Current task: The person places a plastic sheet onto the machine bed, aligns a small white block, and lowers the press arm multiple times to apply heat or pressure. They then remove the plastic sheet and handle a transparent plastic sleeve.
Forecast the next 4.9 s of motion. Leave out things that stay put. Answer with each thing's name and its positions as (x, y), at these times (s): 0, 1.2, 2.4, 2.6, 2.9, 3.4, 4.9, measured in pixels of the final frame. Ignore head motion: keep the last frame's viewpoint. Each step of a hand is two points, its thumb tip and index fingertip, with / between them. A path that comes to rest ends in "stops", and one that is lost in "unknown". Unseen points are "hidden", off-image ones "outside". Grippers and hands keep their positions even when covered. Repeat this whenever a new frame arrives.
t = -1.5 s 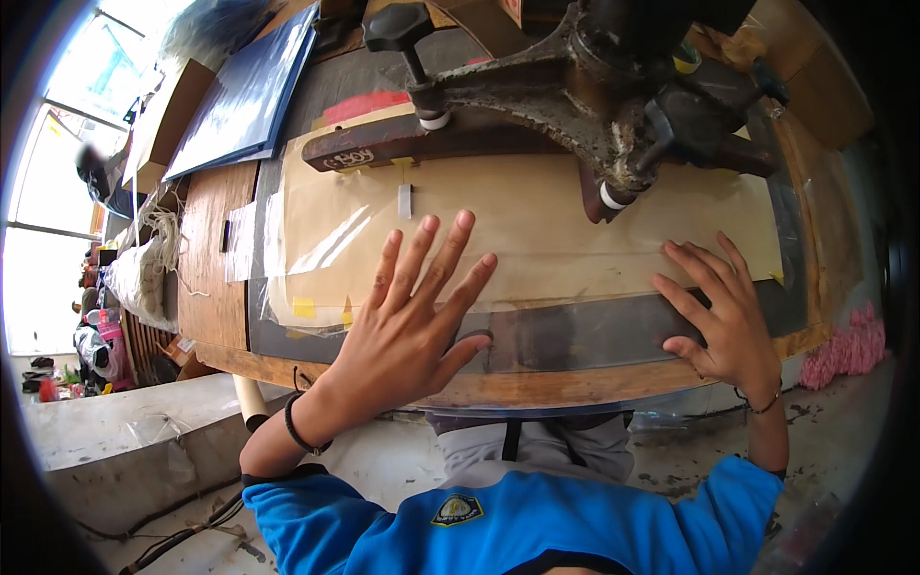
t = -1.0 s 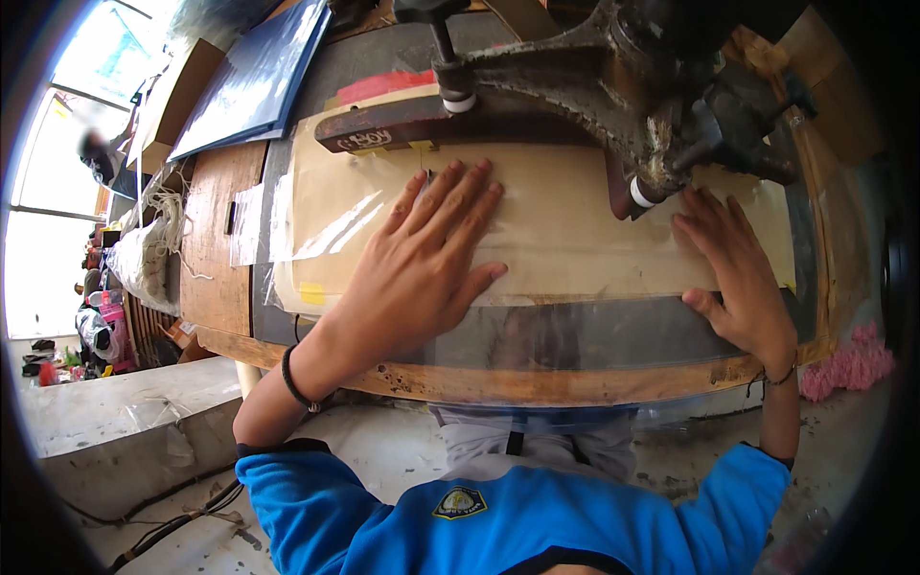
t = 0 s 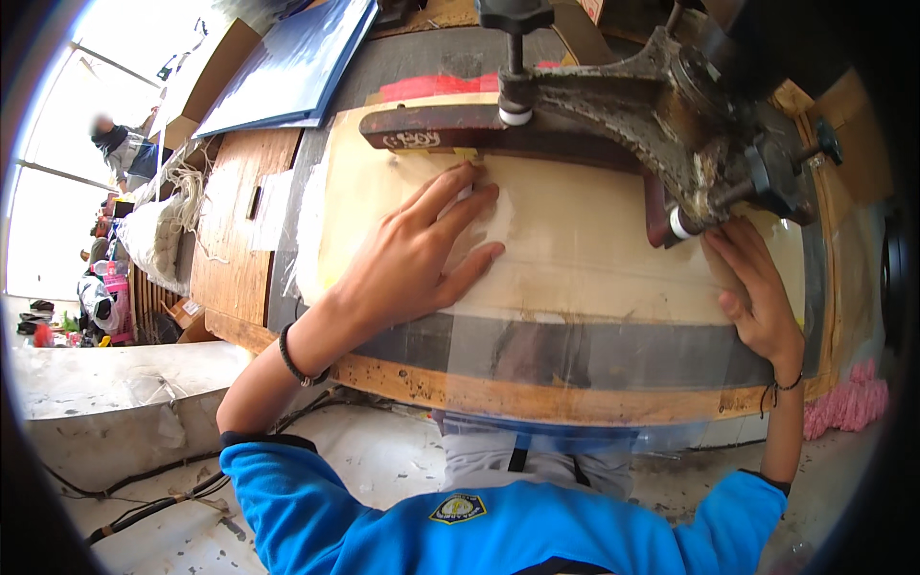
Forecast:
transparent plastic sheet: (582, 305) (572, 301) (571, 304) (572, 305) (573, 304) (562, 305) (606, 307)
left hand: (488, 248)/(492, 194) (476, 252)/(488, 190) (470, 245)/(493, 186) (466, 236)/(496, 190) (469, 237)/(496, 193) (473, 239)/(493, 192) (451, 237)/(474, 192)
right hand: (717, 299)/(712, 237) (724, 321)/(734, 262) (731, 326)/(742, 271) (740, 324)/(746, 280) (743, 317)/(746, 288) (738, 316)/(738, 278) (716, 300)/(713, 247)

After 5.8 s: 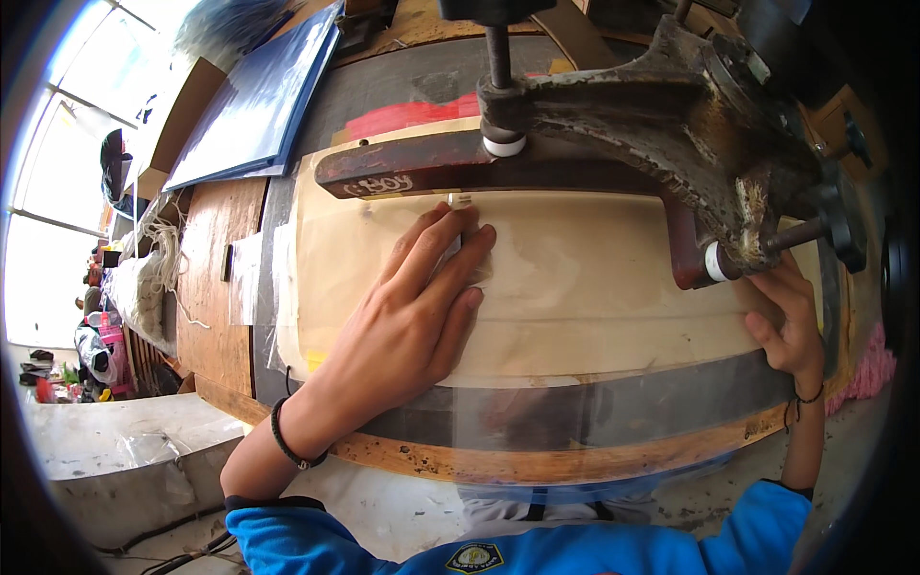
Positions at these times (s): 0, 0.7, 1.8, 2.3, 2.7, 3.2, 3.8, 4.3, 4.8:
transparent plastic sheet: (582, 345) (583, 345) (578, 346) (577, 351) (582, 359) (582, 359) (583, 364) (597, 381) (582, 357)
left hand: (464, 291)/(488, 236) (464, 292)/(487, 237) (465, 298)/(486, 241) (468, 301)/(491, 241) (466, 306)/(490, 244) stops
right hand: (750, 322)/(744, 265) (750, 325)/(748, 268) (751, 323)/(756, 277) (756, 330)/(764, 284) (763, 337)/(768, 299) (763, 340)/(771, 306) (765, 343)/(774, 305) (771, 344)/(782, 292) (749, 332)/(751, 280)

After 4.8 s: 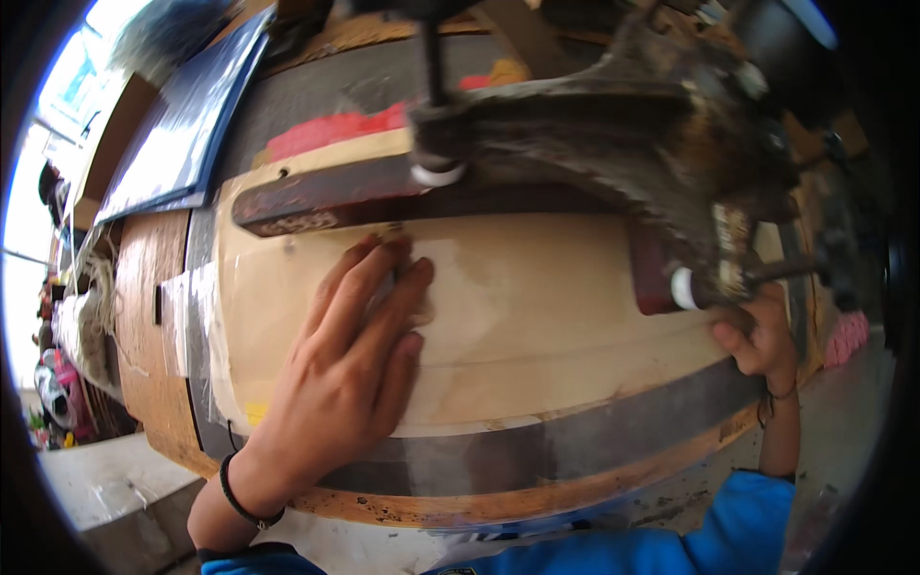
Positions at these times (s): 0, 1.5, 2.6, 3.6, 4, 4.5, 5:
transparent plastic sheet: (539, 388) (574, 380) (576, 387) (563, 384) (565, 386) (532, 390) (484, 406)
left hand: (397, 337)/(422, 272) (390, 336)/(412, 271) (386, 341)/(407, 271) (382, 337)/(404, 265) (388, 339)/(408, 270) (404, 338)/(417, 269) (275, 325)/(252, 263)
right hand: (714, 336)/(714, 284) (707, 336)/(698, 281) (714, 307)/(718, 263) (704, 260)/(707, 248) (706, 261)/(710, 251) (723, 276)/(725, 259) (731, 293)/(719, 270)

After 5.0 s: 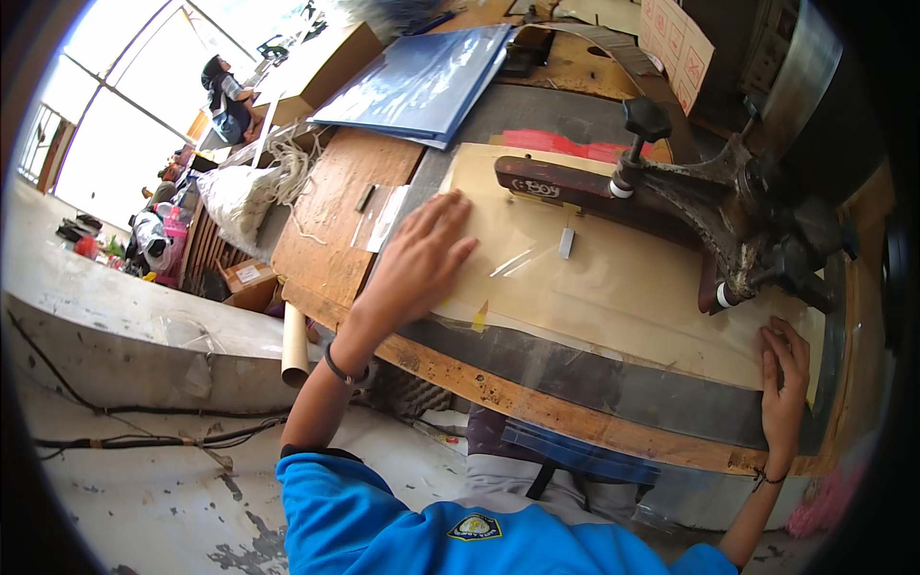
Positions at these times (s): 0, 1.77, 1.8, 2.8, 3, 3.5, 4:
transparent plastic sheet: (582, 352) (643, 369) (646, 371) (635, 360) (639, 357) (636, 350) (636, 350)
left hand: (468, 244)/(465, 200) (518, 277)/(521, 229) (507, 277)/(510, 229) (453, 357)/(470, 322) (464, 350)/(475, 319) (453, 341)/(469, 323) (453, 342)/(467, 323)
right hand: (770, 353)/(767, 332) (760, 397)/(772, 367) (761, 401)/(772, 371) (765, 442)/(762, 411) (760, 432)/(757, 404) stops

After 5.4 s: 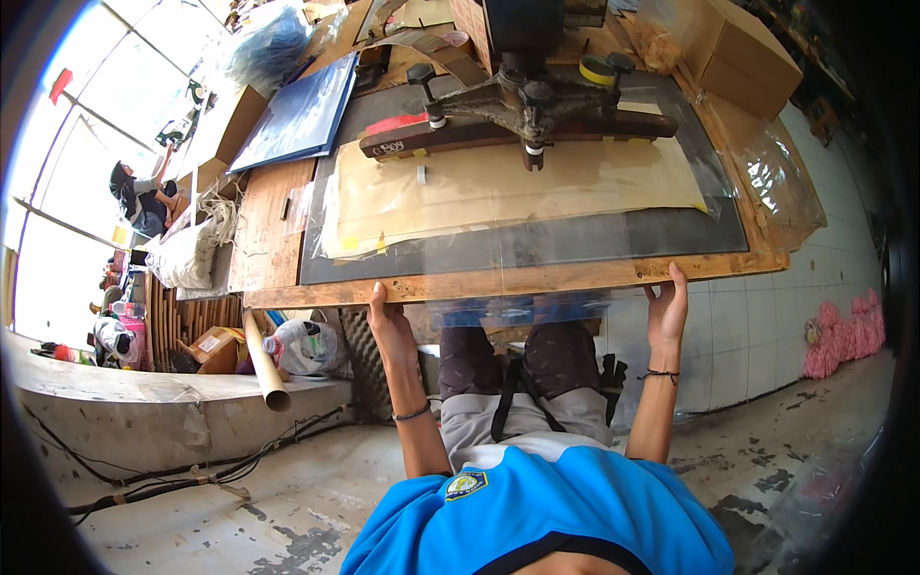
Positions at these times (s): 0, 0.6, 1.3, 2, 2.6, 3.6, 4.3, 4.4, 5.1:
transparent plastic sheet: (520, 237) (519, 238) (518, 240) (515, 248) (531, 264) (520, 295) (573, 298) (574, 311) (571, 307)
left hand: (375, 284)/(385, 271) (374, 285)/(386, 273) (375, 286)/(384, 273) (380, 286)/(385, 272) (437, 312)/(417, 297) (436, 335)/(419, 319) (521, 249)/(491, 182) (501, 287)/(478, 232) (453, 226)/(425, 188)
right hand: (676, 268)/(667, 253) (677, 268)/(669, 255) (676, 269)/(669, 255) (685, 266)/(677, 252) (669, 275)/(651, 277) (610, 343)/(608, 334) (655, 338)/(661, 330) (661, 325)/(665, 315) (697, 297)/(698, 286)

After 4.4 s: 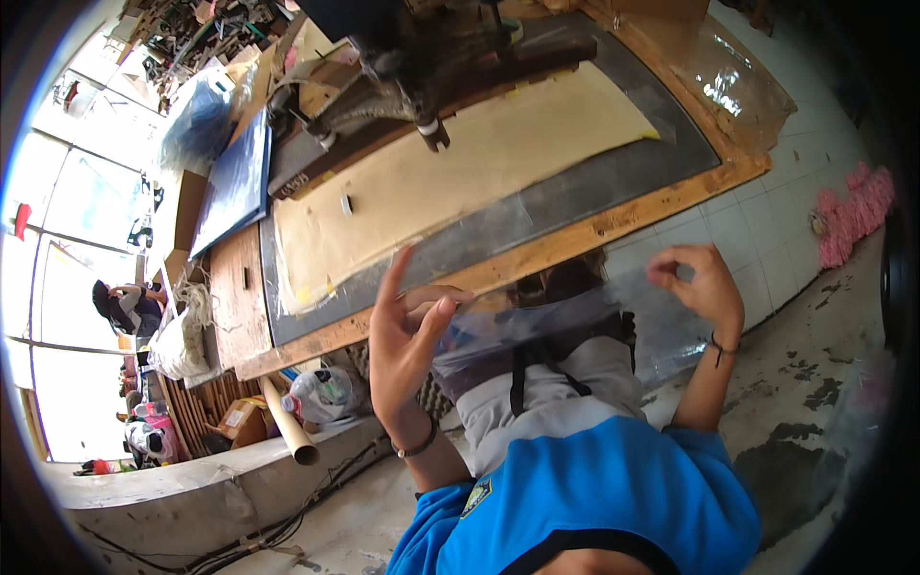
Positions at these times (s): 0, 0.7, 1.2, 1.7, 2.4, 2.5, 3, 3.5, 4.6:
transparent plastic sheet: (539, 295) (515, 299) (529, 297) (542, 272) (570, 223) (650, 201) (584, 150) (469, 190) (443, 231)
left hand: (444, 296)/(408, 245) (372, 250)/(335, 221) (396, 247)/(346, 203) (395, 388)/(450, 211) (437, 290)/(396, 123) (511, 324)/(414, 120) (518, 180)/(395, 107) (333, 145)/(362, 130) (290, 204)/(279, 187)
right hand: (648, 276)/(649, 264) (666, 241)/(663, 226) (686, 129)/(681, 89) (521, 108)/(540, 110) unknown

